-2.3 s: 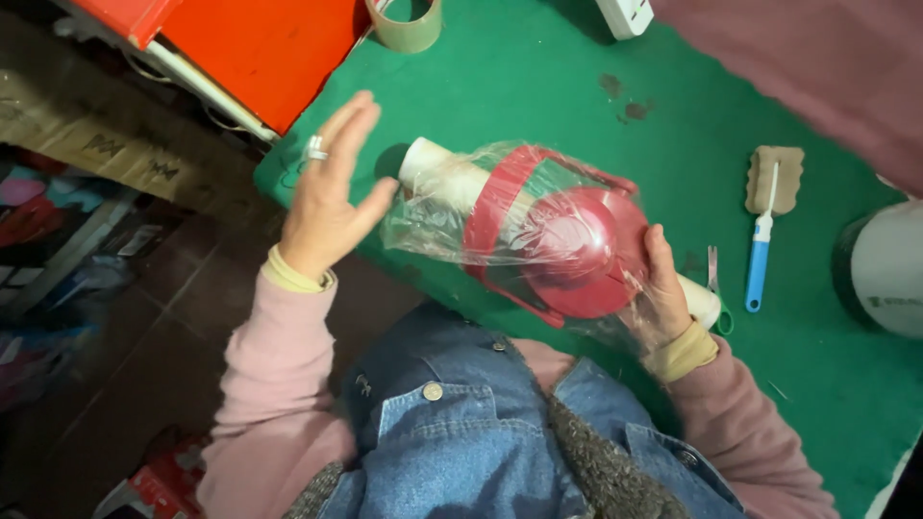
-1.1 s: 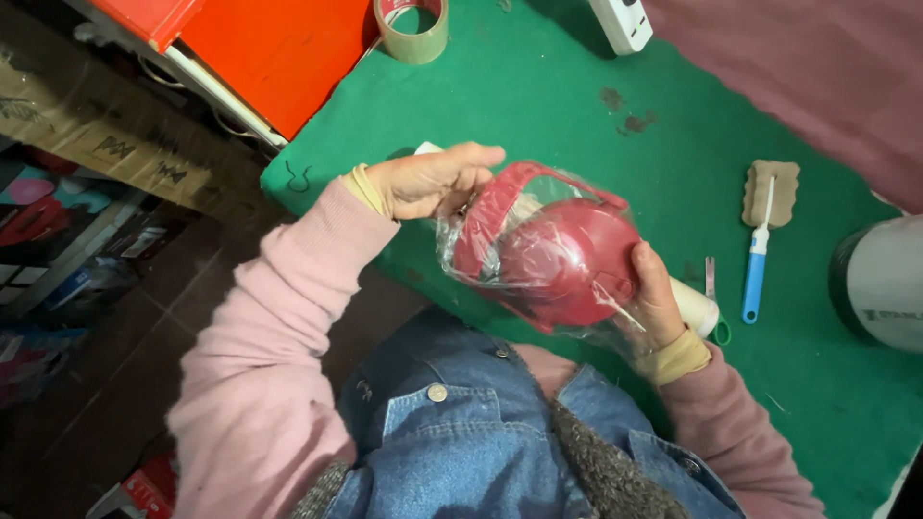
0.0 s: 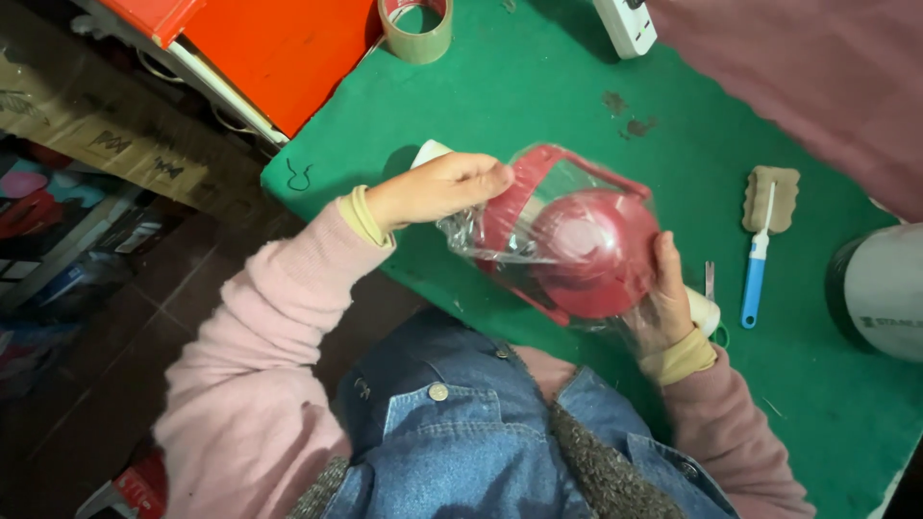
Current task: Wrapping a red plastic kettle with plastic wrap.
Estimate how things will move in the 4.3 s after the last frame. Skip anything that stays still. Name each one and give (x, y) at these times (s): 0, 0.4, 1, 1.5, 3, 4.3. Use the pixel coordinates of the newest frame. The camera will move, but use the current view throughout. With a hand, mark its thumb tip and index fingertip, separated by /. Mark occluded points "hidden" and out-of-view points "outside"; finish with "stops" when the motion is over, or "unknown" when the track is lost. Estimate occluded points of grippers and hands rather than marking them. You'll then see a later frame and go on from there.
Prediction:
red plastic kettle lid with handle: (583, 248) (592, 242) (587, 246) (586, 244) (593, 261) (545, 274)
left hand: (505, 173)/(506, 198) (470, 220)/(478, 217) (478, 212)/(471, 166) (385, 212)/(414, 228) (495, 132)/(597, 189) (536, 262)/(530, 180)
right hand: (667, 235)/(614, 218) (679, 226)/(626, 200) (675, 231)/(623, 207) (675, 229)/(623, 204) (697, 257)/(627, 229) (605, 251)/(564, 255)

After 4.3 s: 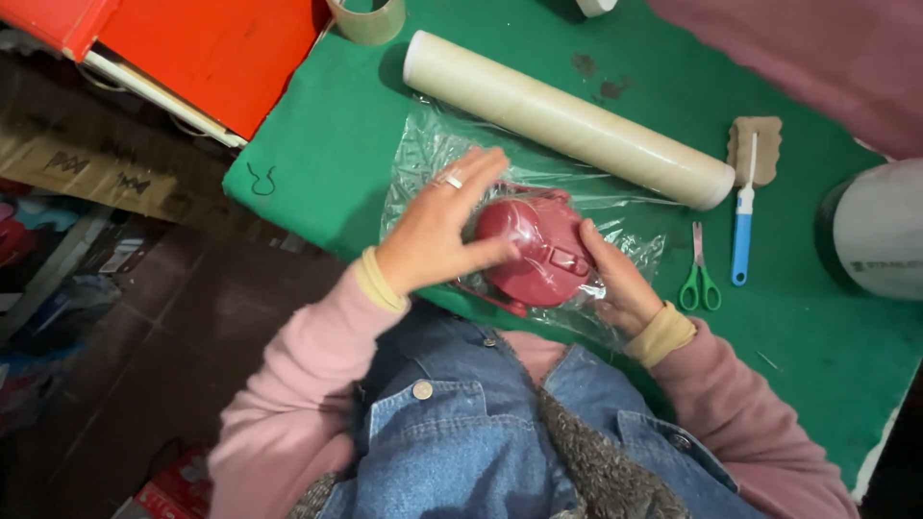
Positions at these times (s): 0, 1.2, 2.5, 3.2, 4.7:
red plastic kettle lid with handle: (529, 249) (499, 226) (522, 233) (505, 236) (507, 230)
clear sheet of plastic wrap: (512, 223) (500, 212) (517, 215) (501, 203) (497, 191)
left hand: (510, 243)/(495, 157) (577, 296)/(629, 200) (476, 133)/(457, 89) (425, 134)/(427, 123) (469, 210)/(470, 133)
right hand: (587, 221)/(547, 228) (598, 233)/(579, 215) (596, 273)/(612, 216) (503, 283)/(505, 209) (504, 282)/(508, 212)

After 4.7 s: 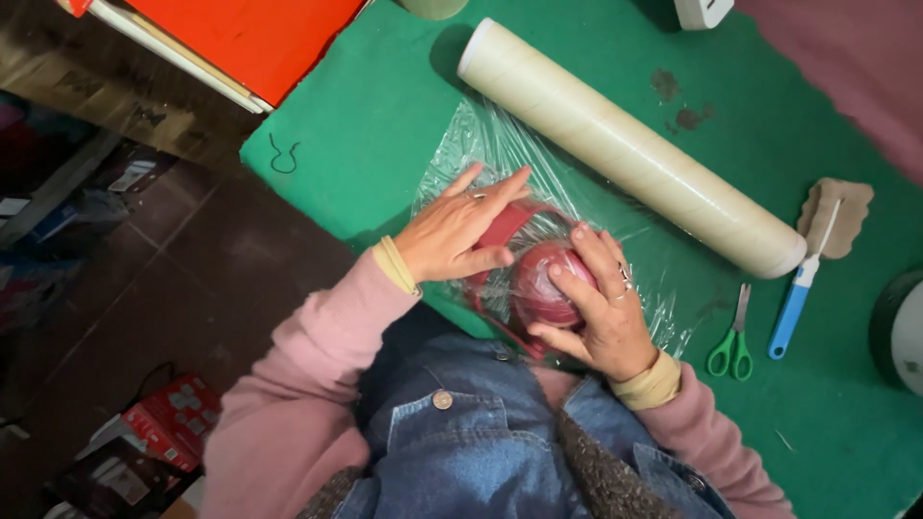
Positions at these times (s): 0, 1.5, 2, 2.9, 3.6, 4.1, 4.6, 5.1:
red plastic kettle lid with handle: (545, 281) (549, 286) (551, 286) (549, 284) (549, 284) (546, 286) (569, 290) (568, 278)
clear sheet of plastic wrap: (541, 235) (537, 235) (540, 235) (540, 233) (536, 235) (540, 237) (554, 244) (571, 235)
left hand: (511, 259)/(523, 167) (456, 234)/(458, 215) (448, 257)/(459, 206) (457, 251)/(458, 238) (477, 275)/(491, 175) (506, 272)/(507, 185) (531, 295)/(502, 178) (617, 328)/(627, 245)
right hand: (531, 331)/(551, 267) (538, 327)/(564, 268) (539, 327)/(564, 267) (538, 325)/(565, 262) (536, 326)/(561, 264) (535, 330)/(559, 271) (609, 312)/(658, 225) (671, 207)/(708, 156)

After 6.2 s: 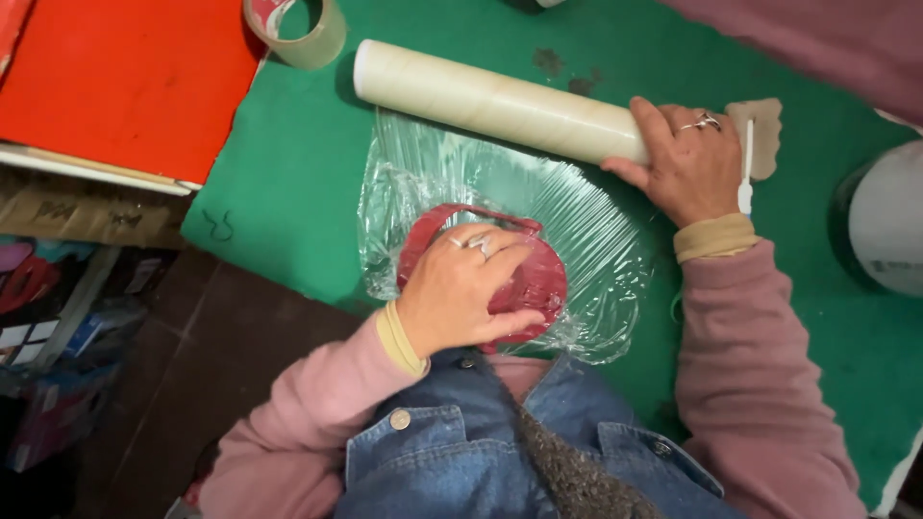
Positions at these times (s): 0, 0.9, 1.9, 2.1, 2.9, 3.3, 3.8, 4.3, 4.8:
green-handled scissors: (679, 302) (679, 302) (686, 284) (704, 273) (696, 239) (701, 235) (701, 225) (686, 218) (661, 215)
left hand: (533, 314)/(527, 247) (486, 188)/(495, 146) (457, 146)/(492, 117) (457, 143)/(492, 116) (462, 144)/(495, 114) (463, 145)/(496, 113) (463, 141)/(498, 112) (460, 136)/(495, 110) (459, 132)/(491, 110)
right hand: (602, 165)/(640, 108) (693, 297)/(716, 270) (692, 314)/(709, 288) (708, 305)/(725, 277) (714, 268)/(710, 241) (730, 261)/(715, 239) (724, 244)/(712, 231) (708, 239)/(700, 223) (690, 237)/(687, 222)

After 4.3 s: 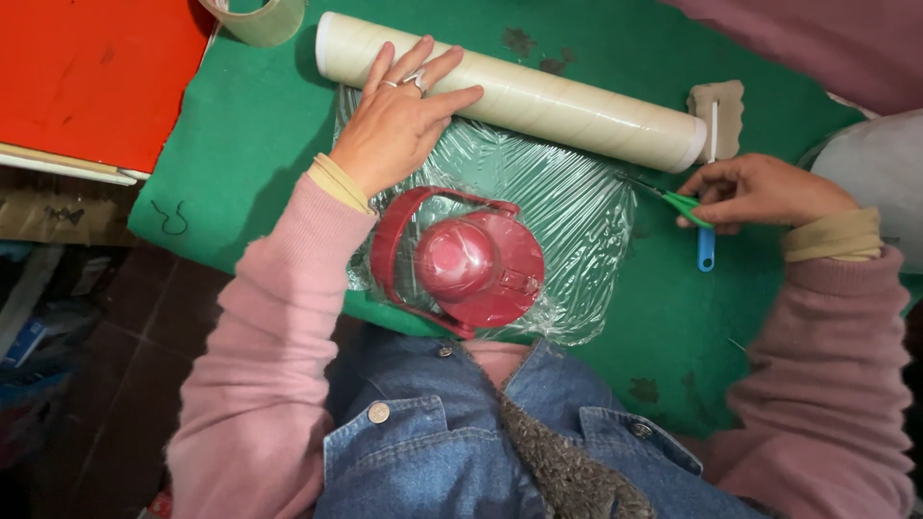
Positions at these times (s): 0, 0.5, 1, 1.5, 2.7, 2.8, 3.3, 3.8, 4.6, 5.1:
roll of plastic wrap: (511, 92) (500, 95) (491, 100) (479, 110) (462, 125) (463, 125) (441, 132) (430, 129) (443, 123) (464, 125)
green-handled scissors: (668, 196) (646, 194) (631, 192) (597, 189) (520, 187) (515, 188) (483, 183) (442, 176) (486, 178) (520, 180)
left hand: (441, 122)/(476, 93) (440, 117)/(472, 94) (438, 117)/(468, 95) (428, 120)/(464, 98) (402, 101)/(441, 70) (406, 92)/(439, 62) (409, 41)/(449, 62) (405, 37)/(453, 68) (406, 27)/(453, 46) (434, 41)/(457, 54)
right hand: (688, 218)/(678, 203) (671, 216)/(667, 203) (654, 210)/(651, 200) (621, 209)/(624, 199) (556, 200)/(559, 184) (551, 198)/(553, 186) (521, 200)/(535, 185) (489, 180)/(496, 172) (391, 165)/(366, 138) (584, 192)/(594, 149)

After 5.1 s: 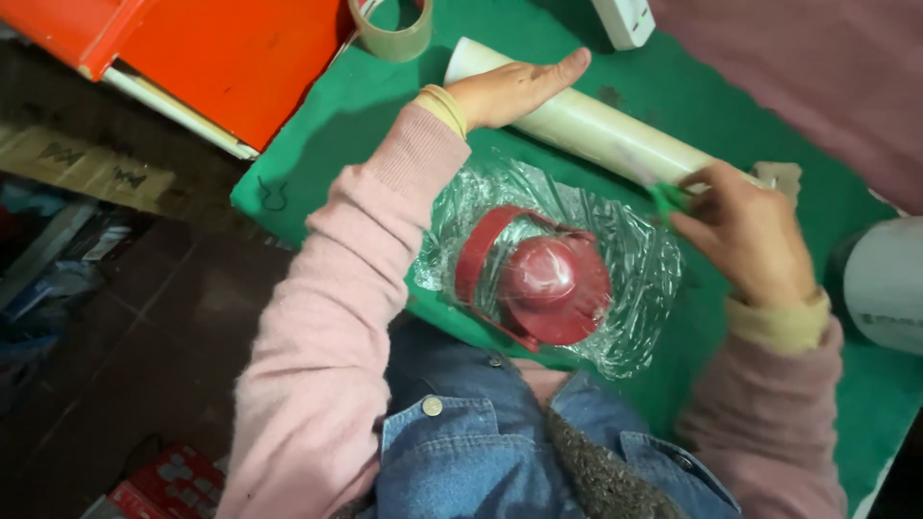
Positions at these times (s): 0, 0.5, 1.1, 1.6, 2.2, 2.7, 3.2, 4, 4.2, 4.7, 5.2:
roll of plastic wrap: (603, 134) (629, 127) (630, 124) (608, 71) (632, 74) stops
clear sheet of plastic wrap: (551, 264) (551, 264) (551, 264) (551, 264) (551, 264) (547, 283) (554, 298) (560, 283) (554, 294) (549, 301) (553, 293)
green-handled scissors: (656, 189) (747, 305) (783, 296) stops
left hand: (580, 60)/(566, 79) (584, 112)/(581, 81) (538, 116)/(575, 69) (533, 37)/outside (518, 165)/(533, 156) (514, 174)/(531, 163) (525, 217)/(523, 207) (514, 208)/(512, 178) (548, 212)/(581, 168) (589, 239)/(588, 226) (572, 234)/(570, 229)
right hand: (672, 220)/(689, 184) (727, 325)/(745, 313) (718, 259)/(809, 185) (698, 269)/(764, 208) (622, 222)/(630, 169) (623, 227)/(620, 185) (629, 270)/(627, 259) (655, 291)/(678, 237) (621, 276)/(642, 192) (634, 268)/(625, 216) (627, 283)/(621, 228)

